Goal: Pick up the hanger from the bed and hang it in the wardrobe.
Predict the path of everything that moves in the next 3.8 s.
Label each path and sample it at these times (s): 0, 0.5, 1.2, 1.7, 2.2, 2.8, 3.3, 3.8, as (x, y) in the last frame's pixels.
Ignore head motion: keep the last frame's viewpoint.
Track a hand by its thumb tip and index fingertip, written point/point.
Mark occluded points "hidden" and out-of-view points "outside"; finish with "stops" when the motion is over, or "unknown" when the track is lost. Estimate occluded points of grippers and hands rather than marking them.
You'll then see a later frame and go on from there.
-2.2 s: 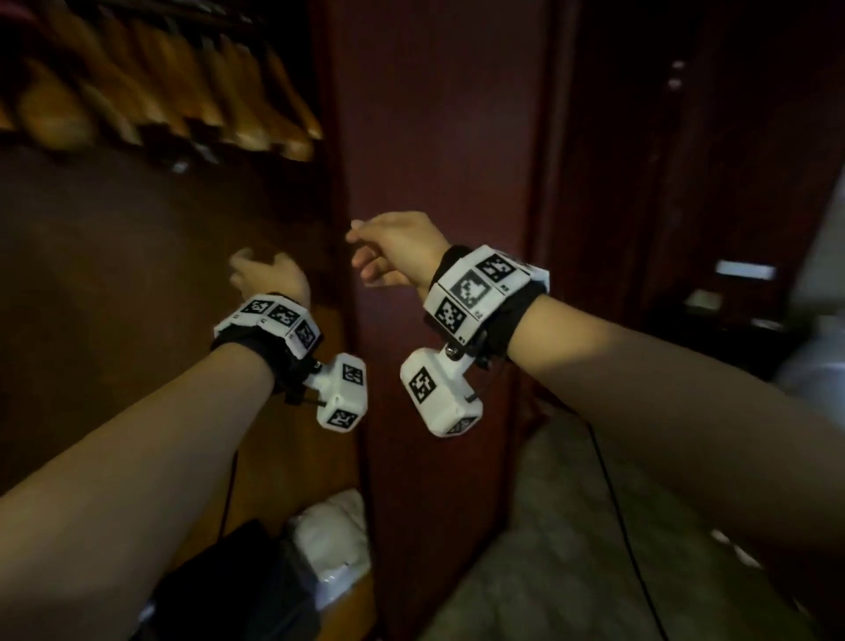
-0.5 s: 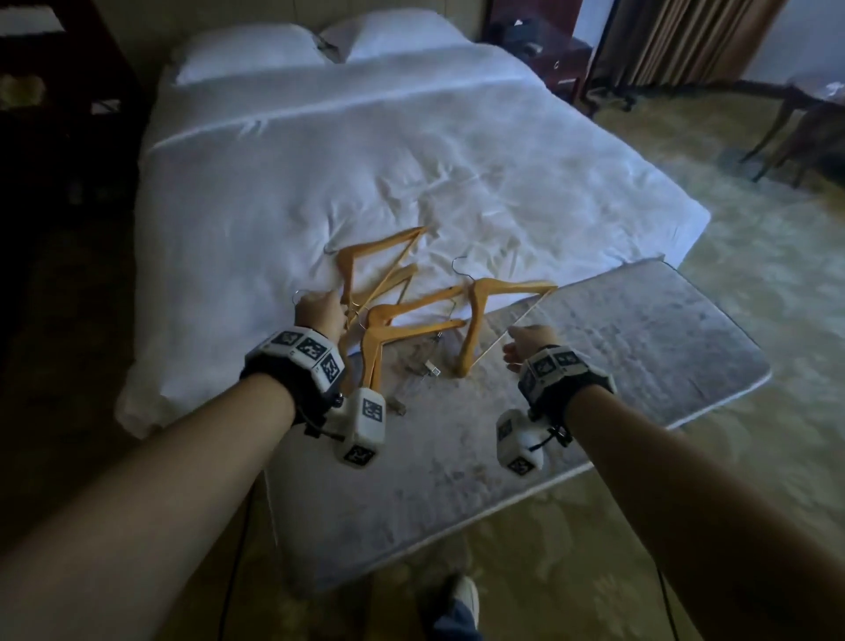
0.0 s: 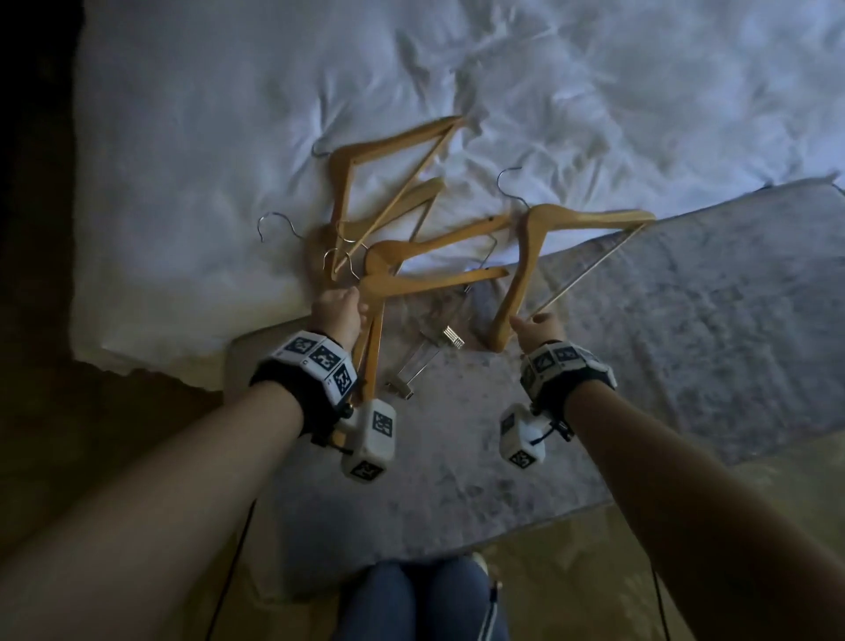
wide-shouldered wooden hanger: (541, 225) (534, 229) (498, 67) hidden hidden hidden hidden hidden
left hand: (351, 289)/(364, 299) (352, 315)/(358, 317) (408, 72)/(413, 83) unknown
right hand: (505, 313)/(523, 324) (485, 325)/(511, 316) (546, 108)/(561, 145) unknown

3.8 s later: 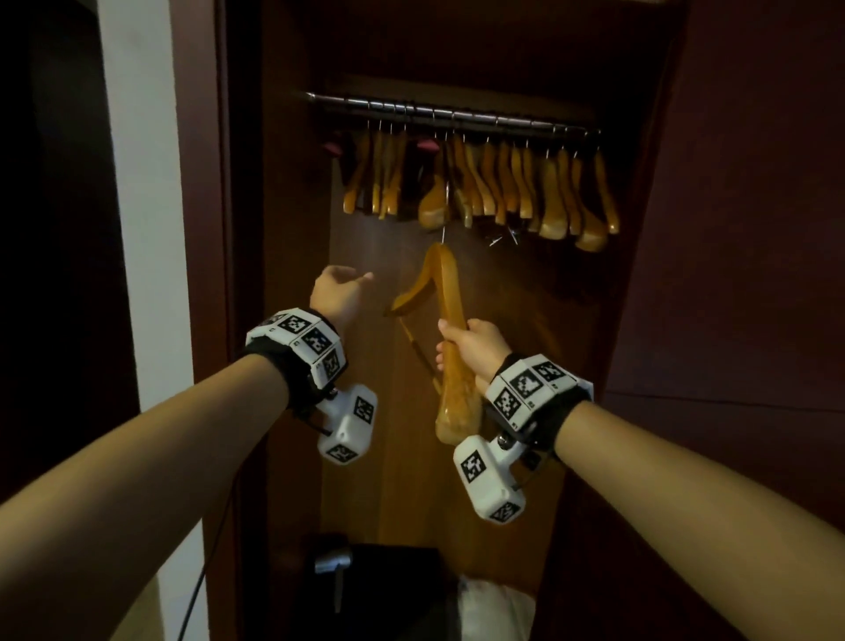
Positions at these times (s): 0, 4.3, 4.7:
wide-shouldered wooden hanger: (448, 297) (407, 188) (396, 201)
right hand: (441, 324)/(443, 332) (401, 179)/(406, 181) (386, 190)/(411, 210)

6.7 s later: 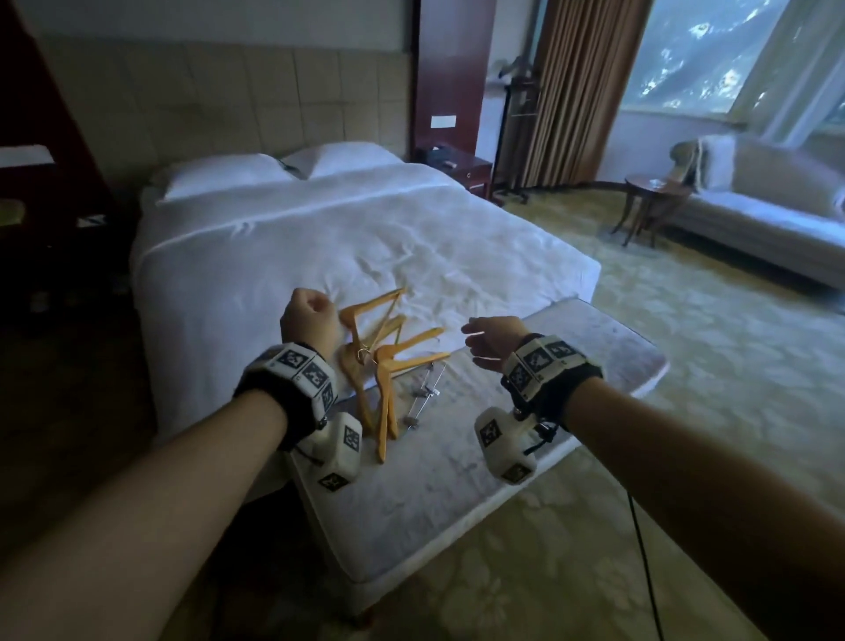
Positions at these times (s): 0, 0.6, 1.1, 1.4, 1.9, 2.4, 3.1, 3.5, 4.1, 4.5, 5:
wooden hanger with metal clips: (387, 369) (387, 369) (385, 367) (386, 377) (361, 304) (251, 237) hidden hidden hidden hidden hidden
left hand: (320, 297)/(323, 297) (335, 351)/(336, 353) (340, 386)/(345, 383) (342, 389)/(345, 384) (353, 335)/(341, 326) (249, 265)/(224, 272) unknown
right hand: (471, 324)/(466, 334) (422, 345)/(424, 345) (397, 368)/(391, 354) (393, 377)/(387, 365) (371, 312)/(365, 301) (265, 254)/(245, 229) unknown

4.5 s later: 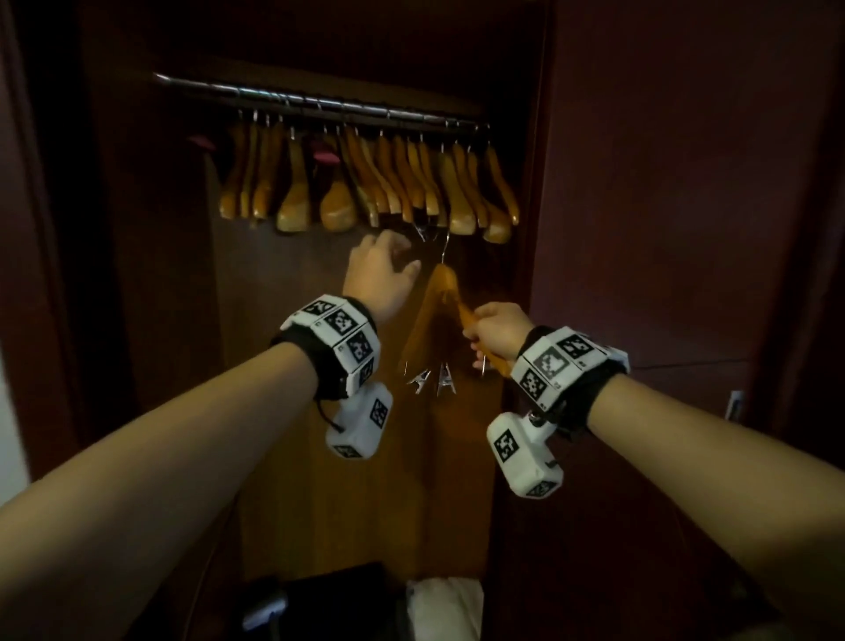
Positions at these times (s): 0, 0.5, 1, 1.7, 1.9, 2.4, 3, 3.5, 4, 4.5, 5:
wooden hanger with metal clips: (444, 291) (446, 237) (433, 182) (435, 174) (434, 172) (433, 183) (439, 187) stops
left hand: (414, 260)/(406, 245) (426, 215)/(434, 192) (397, 221)/(412, 202) (391, 224)/(404, 211) (387, 225)/(400, 209) (381, 231)/(392, 213) (603, 285)/(604, 274) unknown
right hand: (467, 334)/(466, 319) (451, 270)/(465, 251) (436, 206)/(445, 196) (433, 188)/(442, 178) (434, 188)/(446, 172) (437, 203)/(450, 191) (648, 282)/(642, 284) unknown

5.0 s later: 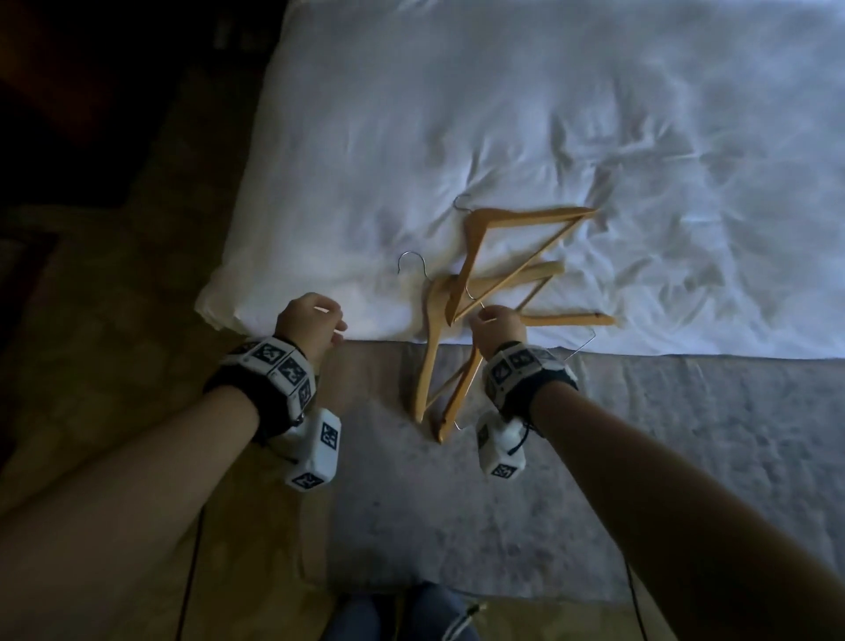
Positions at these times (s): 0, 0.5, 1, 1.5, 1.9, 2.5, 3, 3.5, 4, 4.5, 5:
wooden hanger with crossbar: (481, 222) (478, 220) (438, 126) outside hidden hidden hidden hidden hidden hidden hidden
left hand: (335, 307)/(342, 311) (357, 322)/(361, 324) (387, 209)/(391, 228) (22, 88)/outside unknown
right hand: (472, 316)/(469, 327) (440, 293)/(448, 315) (425, 218)/(429, 225) (144, 155)/(190, 143) unknown

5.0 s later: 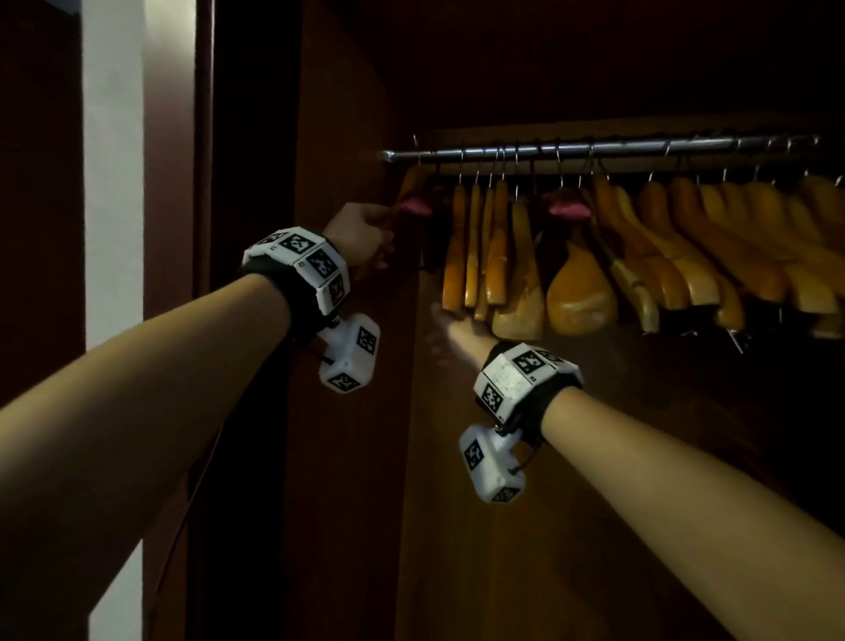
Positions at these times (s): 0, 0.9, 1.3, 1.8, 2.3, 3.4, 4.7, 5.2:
wooden hanger with crossbar: (401, 198) (369, 265) hidden hidden hidden hidden hidden hidden
left hand: (386, 232)/(394, 208) (378, 335)/(339, 299) (701, 578)/(708, 535) unknown
right hand: (431, 309)/(431, 325) (487, 393)/(482, 409) outside unknown

